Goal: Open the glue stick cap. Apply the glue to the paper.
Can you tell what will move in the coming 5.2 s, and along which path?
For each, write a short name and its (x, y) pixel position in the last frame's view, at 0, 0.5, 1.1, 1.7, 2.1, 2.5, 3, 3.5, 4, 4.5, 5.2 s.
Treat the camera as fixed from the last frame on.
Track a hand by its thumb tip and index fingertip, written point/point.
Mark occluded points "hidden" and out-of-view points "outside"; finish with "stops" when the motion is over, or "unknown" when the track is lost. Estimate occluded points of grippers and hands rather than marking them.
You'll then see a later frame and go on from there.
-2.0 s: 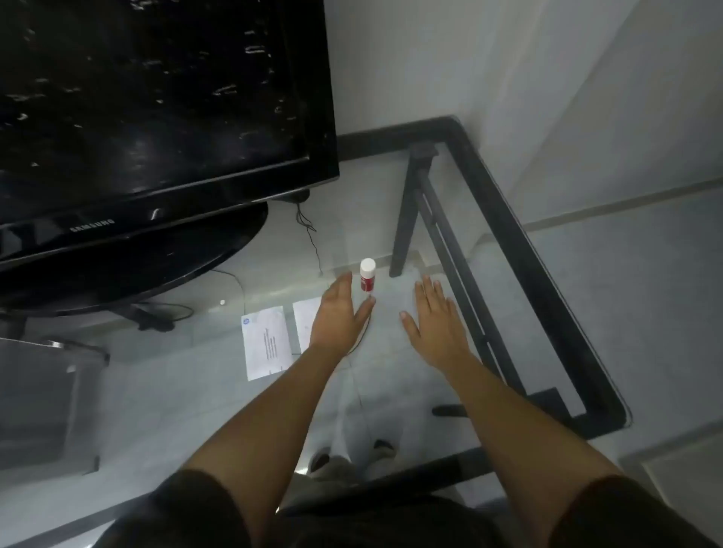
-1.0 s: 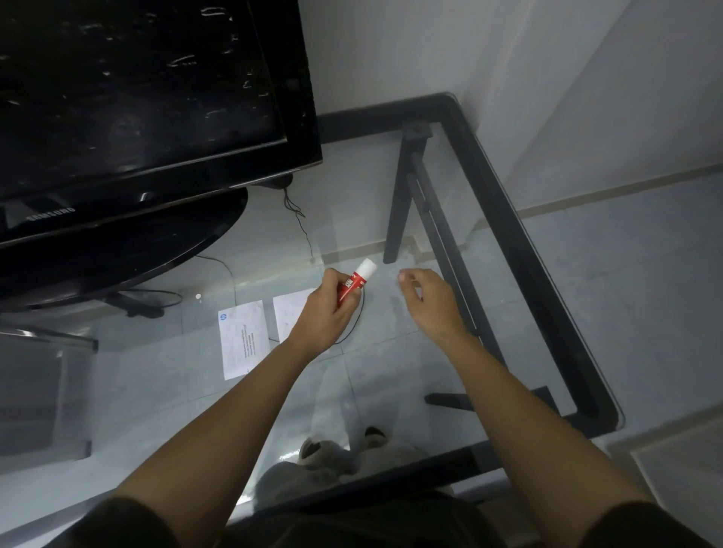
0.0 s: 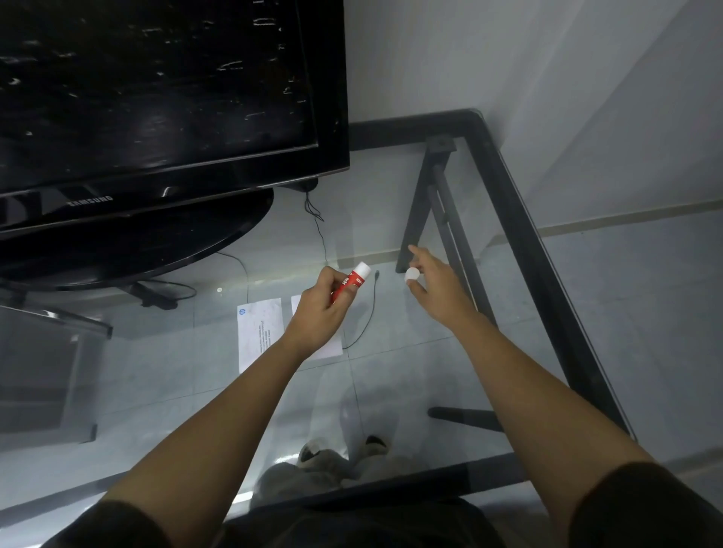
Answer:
red and white glue stick: (351, 282) (366, 274) (370, 275) (367, 270) (364, 263) (359, 262) (357, 260) (354, 258) (280, 256) (264, 306) (297, 374)
blank white paper sheet: (319, 328) (319, 328) (319, 328) (319, 328) (319, 328) (319, 328) (319, 328) (319, 328) (315, 326) (329, 357) (330, 354)
left hand: (355, 283)/(348, 288) (361, 279)/(361, 280) (354, 284)/(357, 285) (350, 283)/(348, 279) (345, 274)/(344, 270) (338, 271)/(338, 266) (336, 272)/(334, 265) (344, 287)/(331, 265) (270, 273)/(268, 262) (248, 300)/(258, 300) (310, 388)/(311, 369)
right hand: (406, 282)/(411, 247) (376, 264)/(370, 273) (374, 267)/(372, 264) (371, 261)/(371, 266) (371, 251)/(370, 259) (365, 253)/(365, 257) (364, 249)/(362, 254) (359, 245)/(356, 250) (315, 333)/(322, 286) (332, 376)/(336, 326) (328, 381)/(339, 323)

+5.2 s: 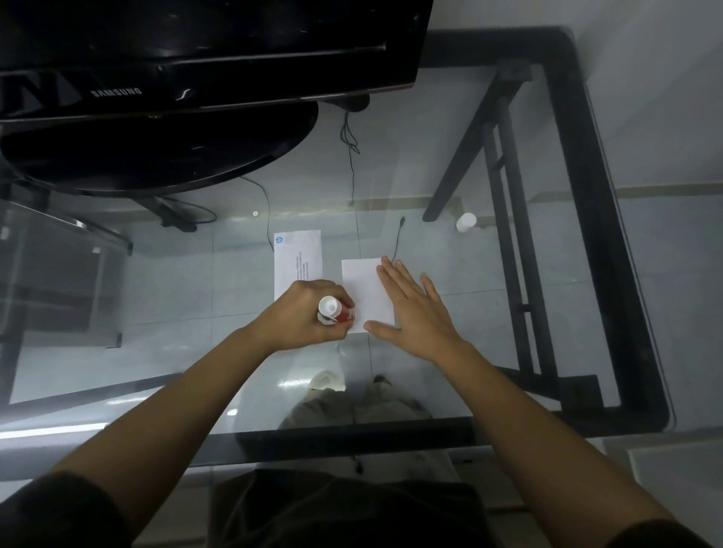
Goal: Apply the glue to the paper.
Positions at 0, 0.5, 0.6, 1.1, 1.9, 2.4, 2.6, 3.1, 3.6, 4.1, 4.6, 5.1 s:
red and white glue stick: (337, 311) (331, 252) (337, 281) (347, 266) (360, 292) (364, 298) (368, 257) (337, 264) (353, 305) (359, 281) (373, 265) (353, 231)
left hand: (349, 326)/(351, 308) (347, 274)/(346, 259) (352, 300)/(352, 282) (363, 289)/(361, 275) (373, 305)/(372, 289) (377, 316)/(377, 300) (382, 273)/(380, 260) (359, 277)/(356, 264) (362, 323)/(364, 305) (370, 298)/(371, 282) (384, 283)/(384, 269) (347, 227)/(356, 224)
right hand: (365, 321)/(381, 264) (363, 321)/(383, 261) (364, 322)/(385, 261) (363, 325)/(386, 259) (363, 324)/(396, 254) (363, 323)/(398, 255) (363, 323)/(398, 255) (370, 325)/(380, 309) (377, 356)/(382, 320) (381, 351)/(380, 315) stops

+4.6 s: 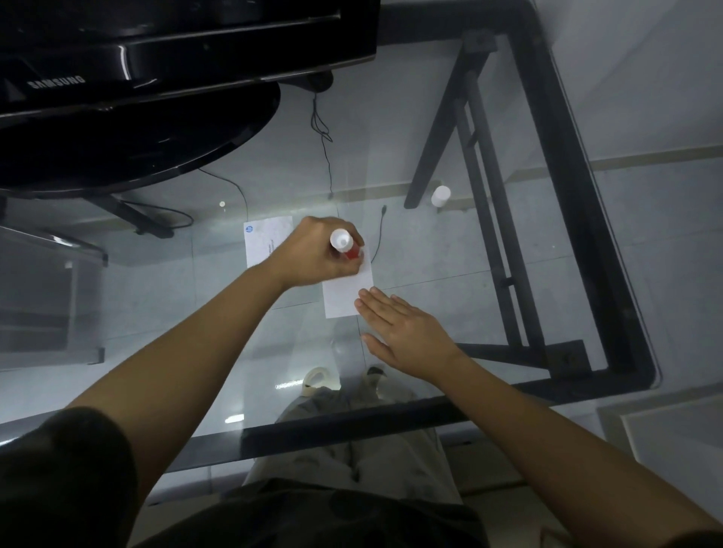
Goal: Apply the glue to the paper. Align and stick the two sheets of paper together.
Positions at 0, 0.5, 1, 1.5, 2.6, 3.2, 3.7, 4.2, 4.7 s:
red and white glue stick: (347, 245) (324, 211) (380, 178) stops
blank white paper sheet: (348, 280) (348, 280) (348, 280) (348, 280) (350, 257) (376, 231) (329, 237) (329, 278) (321, 264)
printed paper sheet with blue logo: (270, 252) (270, 252) (270, 252) (270, 252) (270, 252) (309, 263) (298, 263) (298, 263) hidden
left hand: (361, 263)/(359, 249) (317, 208)/(327, 205) (386, 198)/(373, 171) (353, 230)/(347, 202) (331, 229)/(320, 211) (296, 281)/(293, 263) (310, 237)/(309, 245) (305, 252)/(303, 257) (299, 242)/(280, 231)
right hand: (363, 334)/(358, 297) (366, 333)/(362, 300) (365, 332)/(362, 301) (367, 328)/(362, 300) (363, 266)/(369, 257) (381, 257)/(382, 242) (331, 279)/(335, 254) (348, 244)/(350, 242) (337, 232)/(351, 220)

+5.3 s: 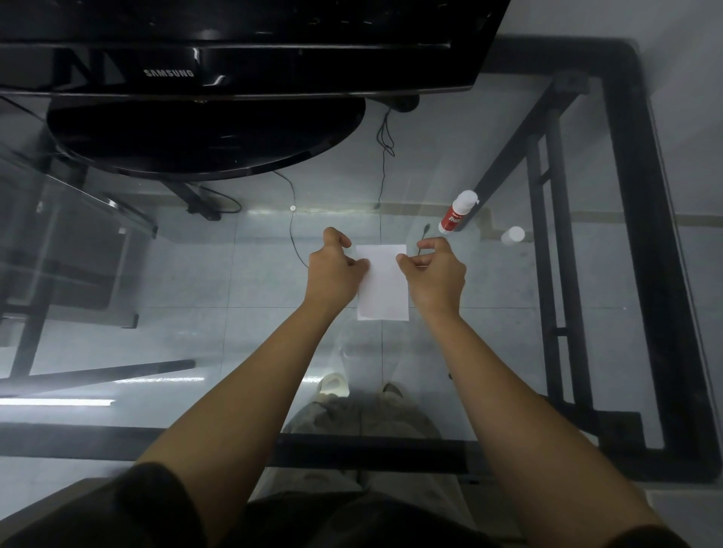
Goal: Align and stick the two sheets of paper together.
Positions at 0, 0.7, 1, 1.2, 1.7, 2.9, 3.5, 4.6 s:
left hand: (361, 258)/(345, 244) (365, 259)/(345, 240) (366, 268)/(339, 255) (364, 296)/(337, 284) (382, 285)/(370, 241) (367, 285)/(358, 248) (366, 286)/(358, 248) (360, 304)/(363, 264)
right hand: (403, 252)/(420, 244) (393, 295)/(397, 254) (392, 297)/(398, 252) (391, 298)/(398, 252) (384, 297)/(397, 251) (405, 327)/(406, 279) (390, 288)/(390, 246) (393, 290)/(399, 249)

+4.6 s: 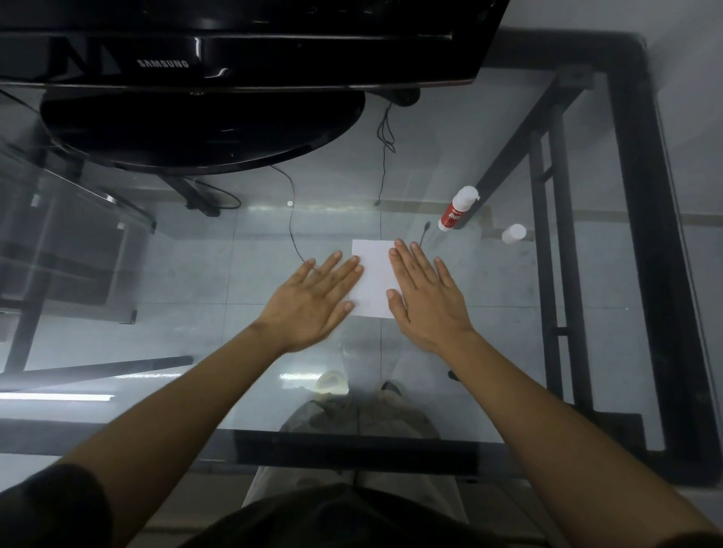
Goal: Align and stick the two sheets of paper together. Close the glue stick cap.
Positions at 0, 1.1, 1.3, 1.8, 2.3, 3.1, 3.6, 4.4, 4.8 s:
red and white glue stick: (456, 210) (456, 210) (456, 210) (456, 209) (453, 216) (448, 228) (449, 213) (438, 207) (443, 197)
left hand: (356, 301)/(360, 261) (371, 285)/(353, 244) (378, 274)/(359, 231) (465, 225)/(450, 200) (446, 226)/(433, 219) (413, 231)/(417, 240) (410, 208)/(432, 239) (409, 206)/(422, 244) (409, 198)/(419, 243)
right hand: (390, 288)/(397, 245) (392, 286)/(403, 244) (410, 285)/(428, 246) (445, 289)/(476, 255) (447, 286)/(474, 255) (464, 208)/(449, 210) (471, 195)/(460, 195) (465, 188)/(452, 183) (466, 177)/(451, 172)

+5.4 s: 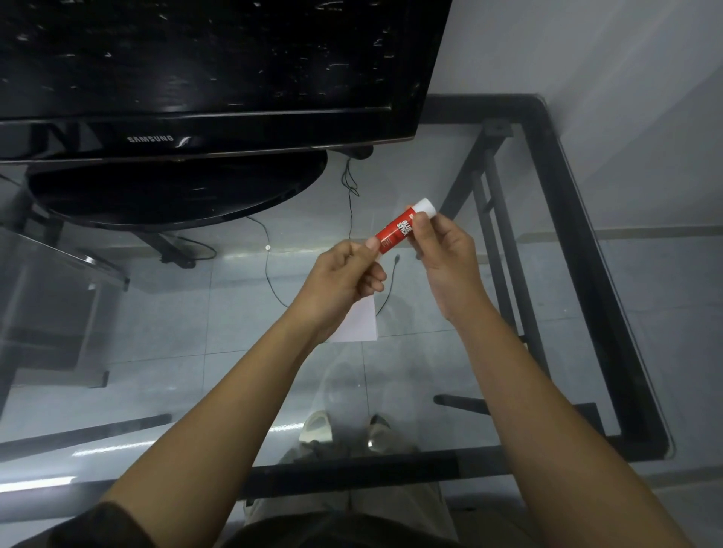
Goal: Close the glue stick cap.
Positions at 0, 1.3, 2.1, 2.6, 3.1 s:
red and white glue stick: (399, 229) (380, 236) (387, 235) (392, 236) (410, 274)
white glue stick cap: hidden (445, 237) (417, 218) (421, 219) (416, 264)
left hand: (374, 239)/(380, 255) (374, 252)/(362, 242) (376, 247)/(368, 231) (377, 250)/(376, 234) (318, 333)/(299, 303)
right hand: (416, 215)/(405, 212) (447, 243)/(454, 227) (417, 229)/(416, 204) (393, 236)/(396, 227) (400, 280)/(410, 266)

